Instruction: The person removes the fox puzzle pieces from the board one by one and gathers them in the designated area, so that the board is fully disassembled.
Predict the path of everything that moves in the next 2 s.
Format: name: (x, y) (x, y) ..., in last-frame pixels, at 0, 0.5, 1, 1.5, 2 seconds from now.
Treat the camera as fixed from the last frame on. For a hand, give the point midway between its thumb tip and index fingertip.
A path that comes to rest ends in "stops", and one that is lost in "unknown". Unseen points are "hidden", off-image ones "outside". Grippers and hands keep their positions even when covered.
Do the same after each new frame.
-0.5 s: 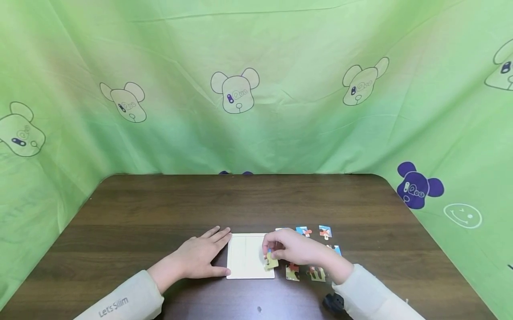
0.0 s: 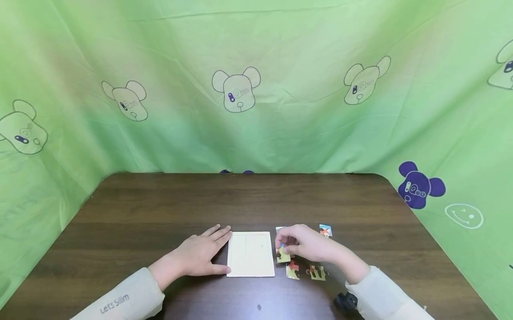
yellow-green corner puzzle piece: (283, 254) (303, 250) (324, 247) (337, 258) (344, 269)
right hand: (295, 252) (315, 247) (335, 242) (348, 252) (355, 264)

